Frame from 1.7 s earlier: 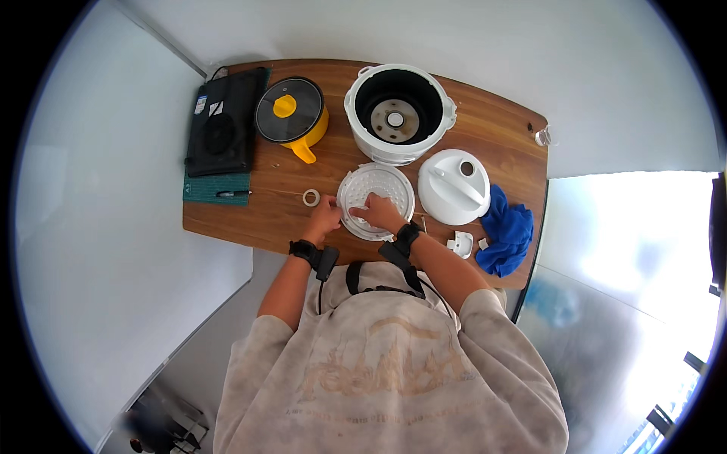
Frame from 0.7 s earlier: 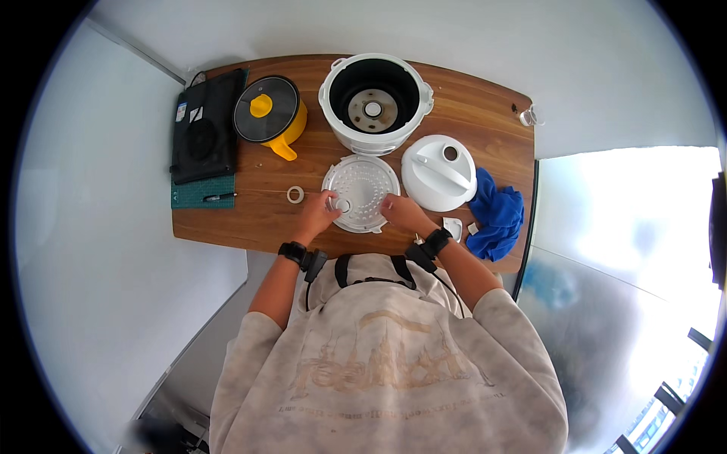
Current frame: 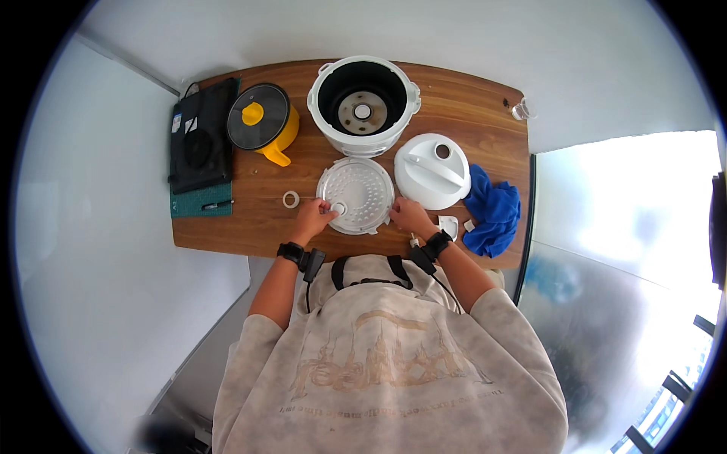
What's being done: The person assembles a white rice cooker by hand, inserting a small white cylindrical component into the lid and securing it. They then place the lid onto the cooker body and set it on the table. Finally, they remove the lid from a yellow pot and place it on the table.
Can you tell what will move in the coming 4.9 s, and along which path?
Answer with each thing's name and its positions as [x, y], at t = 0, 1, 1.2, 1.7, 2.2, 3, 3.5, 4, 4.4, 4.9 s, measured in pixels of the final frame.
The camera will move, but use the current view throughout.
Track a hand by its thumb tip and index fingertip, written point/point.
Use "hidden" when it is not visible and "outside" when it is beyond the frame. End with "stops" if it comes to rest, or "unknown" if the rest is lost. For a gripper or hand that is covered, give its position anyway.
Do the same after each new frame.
white domed rice cooker lid: [433, 171] [436, 166] [448, 178] [407, 202] [389, 211] [383, 207] [377, 214] [383, 219] stops
small white cylindrical steam valve: [338, 208] [333, 207] [332, 207] [379, 194] [367, 200] [364, 198] [368, 204] [374, 212] [376, 214] [383, 215]
left hand: [336, 215]/[327, 210] [326, 205]/[332, 197] [325, 204]/[332, 195] [375, 193]/[382, 181] [362, 200]/[367, 187] [361, 202]/[347, 176] [368, 209]/[351, 185] [366, 205]/[351, 188] [348, 192]/[353, 197] [353, 192]/[357, 197]
right hand: [389, 210]/[397, 213] [447, 179]/[447, 165] [461, 191]/[458, 175] [417, 218]/[407, 213] [391, 227]/[387, 225] [409, 226]/[384, 218] [409, 230]/[389, 215] [378, 231]/[379, 201] [385, 233]/[376, 209] [396, 235]/[377, 225]

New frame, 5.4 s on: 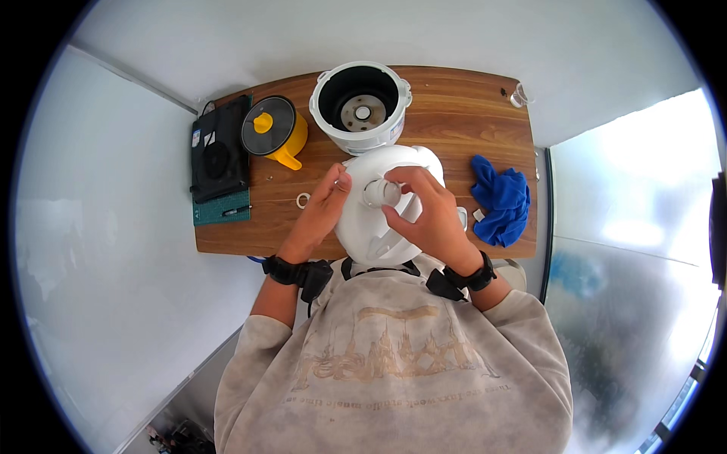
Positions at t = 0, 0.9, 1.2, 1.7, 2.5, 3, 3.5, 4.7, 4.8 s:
white domed rice cooker lid: [387, 205] [393, 208] [392, 209] [388, 209] [394, 197] [399, 188] [395, 192] [372, 195] [364, 201]
small white cylindrical steam valve: [383, 193] [385, 198] [382, 198] [372, 197] [360, 199] [357, 179] [355, 180] [339, 183] [332, 188]
left hand: [347, 172]/[357, 179] [351, 173]/[364, 182] [355, 177]/[366, 176] [372, 208]/[360, 172] [363, 202]/[350, 175] [355, 184]/[339, 160] [362, 193]/[345, 176] [310, 178]/[325, 173] [312, 186]/[324, 179]
right hand: [389, 211]/[391, 179] [387, 216]/[382, 191] [383, 212]/[378, 184] [397, 205]/[400, 170] [419, 191]/[436, 157] [422, 183]/[425, 177] [432, 175]/[417, 175] [385, 254]/[368, 242] [376, 255]/[359, 245]

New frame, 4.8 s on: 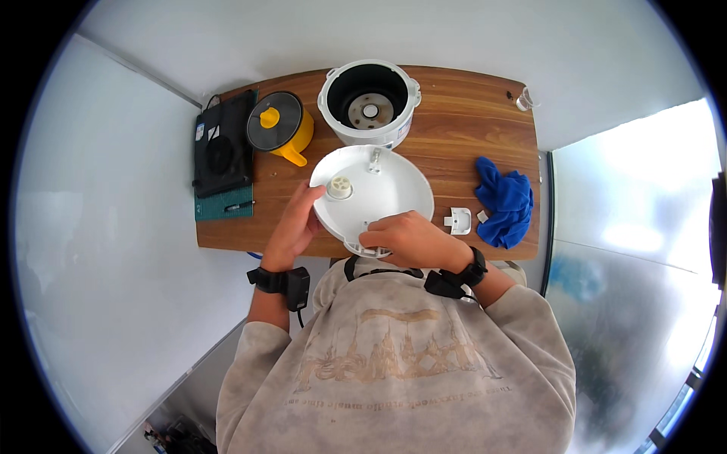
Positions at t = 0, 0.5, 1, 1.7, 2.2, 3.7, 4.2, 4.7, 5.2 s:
white domed rice cooker lid: [371, 200] [274, 230] [265, 245] [291, 235] [355, 212] [364, 218] stops
small white cylindrical steam valve: [340, 186] [247, 235] [239, 253] [262, 237] [330, 200] [346, 203] [345, 204] [348, 204] [352, 205]
small translucent white sealing ring: [307, 197] [307, 197] [307, 197] [333, 185] [336, 204] [330, 211] [330, 211] [337, 208] [342, 209]
left hand: [319, 183]/[331, 176] [236, 243]/[242, 230] [225, 256]/[234, 246] [240, 236]/[252, 227] [312, 186]/[320, 185] [344, 216]/[332, 189] [345, 221]/[331, 187] [346, 219]/[333, 186] [346, 214]/[337, 185]
right hand: [382, 254]/[366, 244] [379, 208]/[379, 202] [336, 201]/[332, 199] [345, 185]/[353, 178] [356, 218]/[350, 187] [352, 215]/[341, 194] [357, 213]/[344, 195] [361, 207]/[356, 193] [362, 202]/[361, 192]

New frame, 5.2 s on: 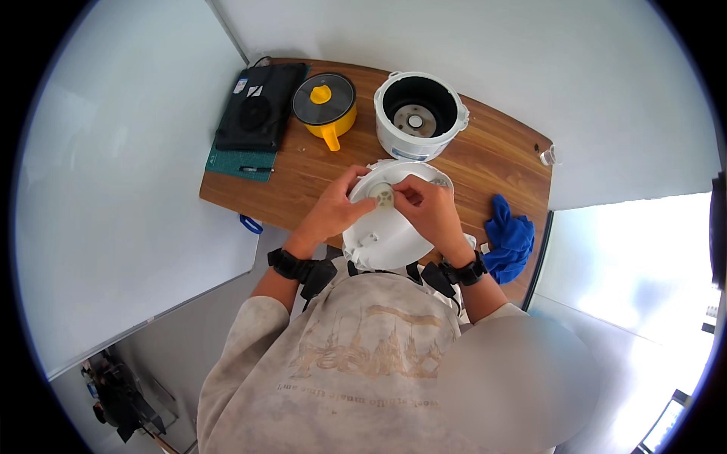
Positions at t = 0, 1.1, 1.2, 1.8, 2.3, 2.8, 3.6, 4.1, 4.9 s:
right hand: [397, 197]/[398, 189] [392, 205]/[398, 190] [391, 209]/[398, 191] [389, 214]/[390, 192] [385, 219]/[386, 192] stops

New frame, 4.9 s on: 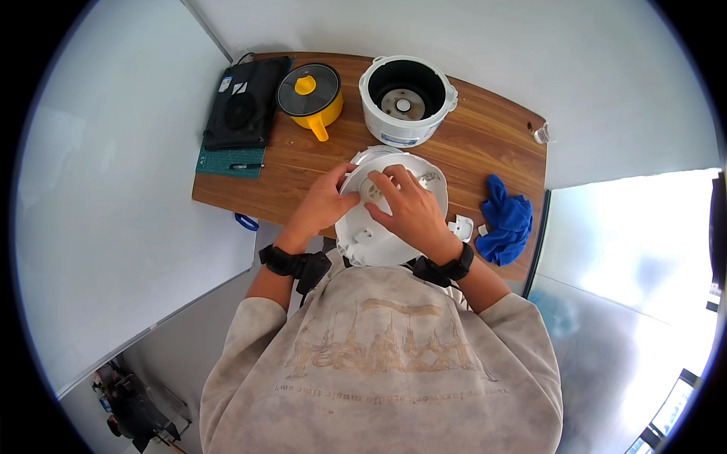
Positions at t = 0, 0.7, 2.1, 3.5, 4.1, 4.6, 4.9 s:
small white cylindrical steam valve: [373, 192] [373, 191] [369, 192] [356, 196] [356, 200] stops
small translucent white sealing ring: [371, 191] [372, 190] [367, 191] [356, 195] [356, 198] stops
left hand: [360, 195]/[360, 172] [362, 197]/[364, 175] [364, 198]/[361, 179] [347, 194]/[349, 176] [347, 203]/[350, 180] stops
right hand: [372, 207]/[377, 182] [372, 205]/[380, 185] [388, 203]/[384, 178] [397, 189]/[403, 167] [370, 199]/[373, 192] [372, 196]/[378, 187] [372, 194]/[378, 187]

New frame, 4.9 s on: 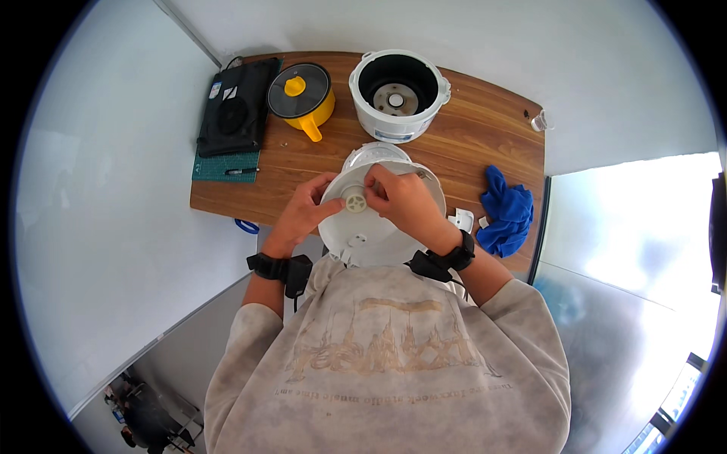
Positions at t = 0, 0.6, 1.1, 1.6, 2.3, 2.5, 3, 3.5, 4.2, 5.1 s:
white domed rice cooker lid: [381, 213] [379, 213] [379, 212] [350, 208] [300, 200] [313, 199] [353, 204] [365, 212] [396, 196] [381, 182]
small white cylindrical steam valve: [356, 203] [353, 201] [354, 200] [325, 193] [281, 193] [294, 190] hidden hidden [391, 206] [366, 195]
small translucent white sealing ring: [356, 201] [353, 200] [354, 199] [324, 192] [280, 192] [293, 189] hidden hidden hidden hidden
left hand: [347, 203]/[349, 181] [346, 211]/[347, 180] [347, 211]/[348, 179] [315, 201]/[317, 176] [275, 187]/[275, 178] [289, 185]/[288, 176] [330, 213]/[341, 182] [346, 218]/[375, 200] [314, 183]/[315, 168] [356, 170]/[348, 164]
right hand: [367, 195]/[373, 187] [370, 211]/[368, 191] [365, 210]/[366, 189] [373, 202]/[368, 182] [394, 177]/[405, 173] [371, 180]/[378, 178] [385, 175]/[393, 180] [386, 200]/[385, 199] [413, 209]/[421, 194] [383, 199]/[392, 184]

